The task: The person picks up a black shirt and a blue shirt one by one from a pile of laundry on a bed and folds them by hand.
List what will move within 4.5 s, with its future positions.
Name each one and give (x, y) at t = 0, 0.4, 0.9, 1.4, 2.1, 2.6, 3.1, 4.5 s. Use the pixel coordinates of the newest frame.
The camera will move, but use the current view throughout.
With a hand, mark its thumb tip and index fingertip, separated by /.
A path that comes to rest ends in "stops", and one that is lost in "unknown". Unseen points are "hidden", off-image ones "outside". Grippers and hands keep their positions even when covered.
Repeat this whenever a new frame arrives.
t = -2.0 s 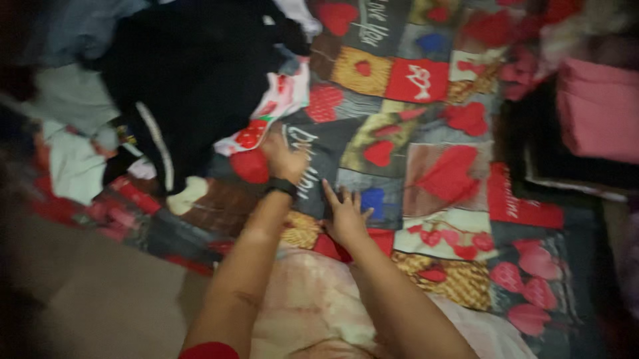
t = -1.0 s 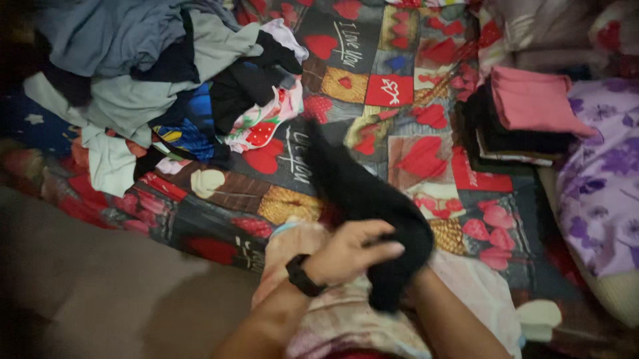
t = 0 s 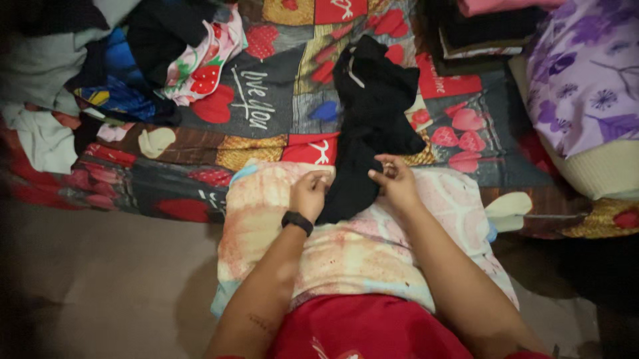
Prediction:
black shirt: (371, 125) (377, 119) (375, 115) (368, 149) (364, 134) (370, 140) (358, 138) (371, 160)
left hand: (324, 176)/(324, 176) (340, 190)/(341, 174) (359, 192)/(345, 175) (325, 175)/(298, 155) (373, 195)/(360, 177) (347, 154)/(350, 150) (271, 87)/(279, 77) (321, 125)/(331, 111)
right hand: (369, 174)/(376, 158) (358, 194)/(372, 168) (374, 173)/(365, 173) (415, 167)/(394, 164) (374, 180)/(372, 179) (392, 158)/(390, 163) (453, 132)/(448, 123) (424, 125)/(428, 108)

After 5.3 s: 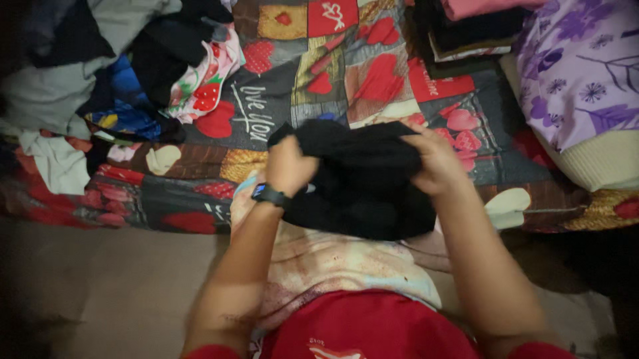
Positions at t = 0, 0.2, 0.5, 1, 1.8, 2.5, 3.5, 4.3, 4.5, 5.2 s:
black shirt: (359, 179) (359, 175) (361, 178) (350, 187) (349, 158) (347, 133) (328, 152) (335, 160) (338, 165) (338, 151)
left hand: (316, 143)/(304, 143) (302, 140)/(303, 136) (318, 141)/(347, 150) (325, 155)/(348, 161) (288, 133)/(322, 132) (239, 100)/(204, 88) (329, 159)/(341, 152) (333, 196)/(352, 175) (345, 200)/(361, 184) (354, 167)/(339, 133)
right hand: (402, 141)/(386, 125) (398, 131)/(386, 122) (410, 116)/(419, 110) (352, 185)/(366, 164) (375, 103)/(374, 100) (507, 65)/(507, 51) (355, 185)/(361, 149) (385, 157)/(389, 138) (393, 153)/(370, 154) (385, 138)/(380, 120)

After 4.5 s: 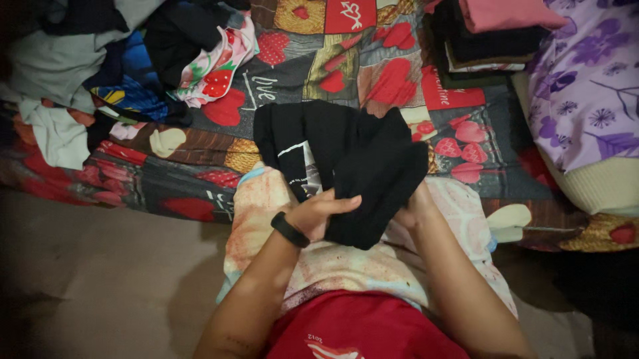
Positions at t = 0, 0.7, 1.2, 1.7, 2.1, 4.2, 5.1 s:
black shirt: (349, 165) (356, 150) (339, 150) (350, 167) (351, 166) (364, 144) (385, 31)
left hand: (357, 200)/(372, 186) (372, 167)/(359, 132) (351, 203)/(356, 181) (281, 143)/(275, 138) (310, 176)/(293, 183) (261, 136)/(237, 98) (214, 64)/(215, 53)
right hand: (405, 158)/(381, 156) (406, 141)/(402, 123) (397, 175)/(413, 157) (427, 106)/(435, 101) (425, 167)/(441, 176) (487, 134)/(480, 110) unknown

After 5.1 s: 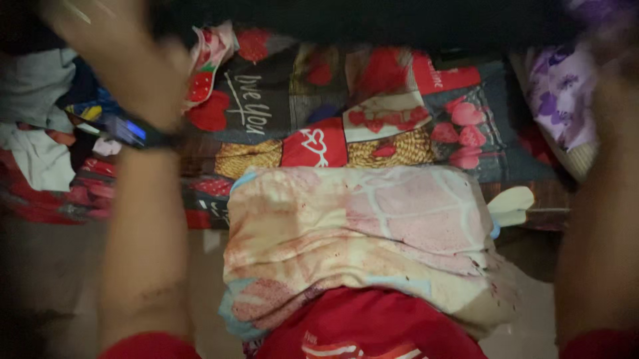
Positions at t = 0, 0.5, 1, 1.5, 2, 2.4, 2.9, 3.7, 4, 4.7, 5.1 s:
black shirt: (364, 20) (361, 90) (361, 93) (363, 98) (343, 103) (343, 99) (381, 142) (327, 111) (335, 105) stops
left hand: (184, 75)/(183, 62) (339, 191)/(330, 185) (310, 127)/(303, 127) (300, 134)/(294, 134) (228, 155)/(214, 160) (242, 157)/(223, 156) (192, 118)/(217, 111) (226, 159)/(212, 151) (312, 169)/(309, 163) (299, 160)/(302, 154) (262, 172)/(261, 164)

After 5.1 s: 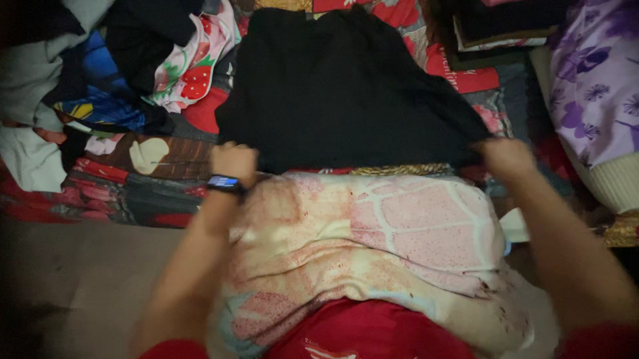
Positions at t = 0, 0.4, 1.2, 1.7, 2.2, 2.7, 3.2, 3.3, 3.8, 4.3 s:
black shirt: (334, 100) (344, 95) (329, 95) (323, 90) (316, 89) (312, 91) (331, 91) (336, 89) (341, 80) (349, 85)
left hand: (253, 170)/(252, 161) (229, 126)/(224, 107) (212, 138)/(206, 136) (255, 141)/(247, 120) (250, 139)/(242, 117) (234, 140)/(228, 117) (256, 110)/(230, 85) (291, 93)/(270, 67) (367, 127)/(366, 100) (367, 131)/(367, 104)
right hand: (485, 160)/(473, 149) (514, 120)/(516, 106) (354, 162)/(337, 129) (270, 115)/(265, 97) (268, 79)/(262, 77) (275, 162)/(262, 141) (405, 71)/(401, 71) (420, 62)/(423, 66) (468, 15)/(474, 5) (475, 111)/(487, 109)

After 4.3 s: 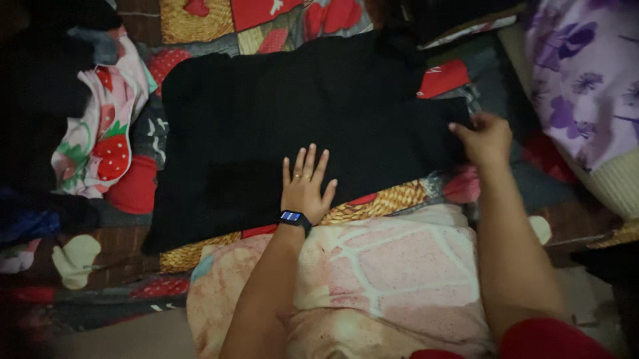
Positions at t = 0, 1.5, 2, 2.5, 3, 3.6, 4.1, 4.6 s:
left hand: (334, 183)/(326, 152) (330, 182)/(322, 151) (330, 180)/(322, 150) (329, 177)/(321, 147) (364, 178)/(356, 144) (406, 161)/(407, 130) (400, 164)/(389, 130) (393, 165)/(381, 134)
right hand: (449, 130)/(462, 124) (434, 155)/(443, 132) (448, 193)/(432, 172) (479, 124)/(483, 124) (465, 133)/(476, 106) (444, 97)/(451, 73) (452, 134)/(461, 130) (455, 95)/(458, 71)

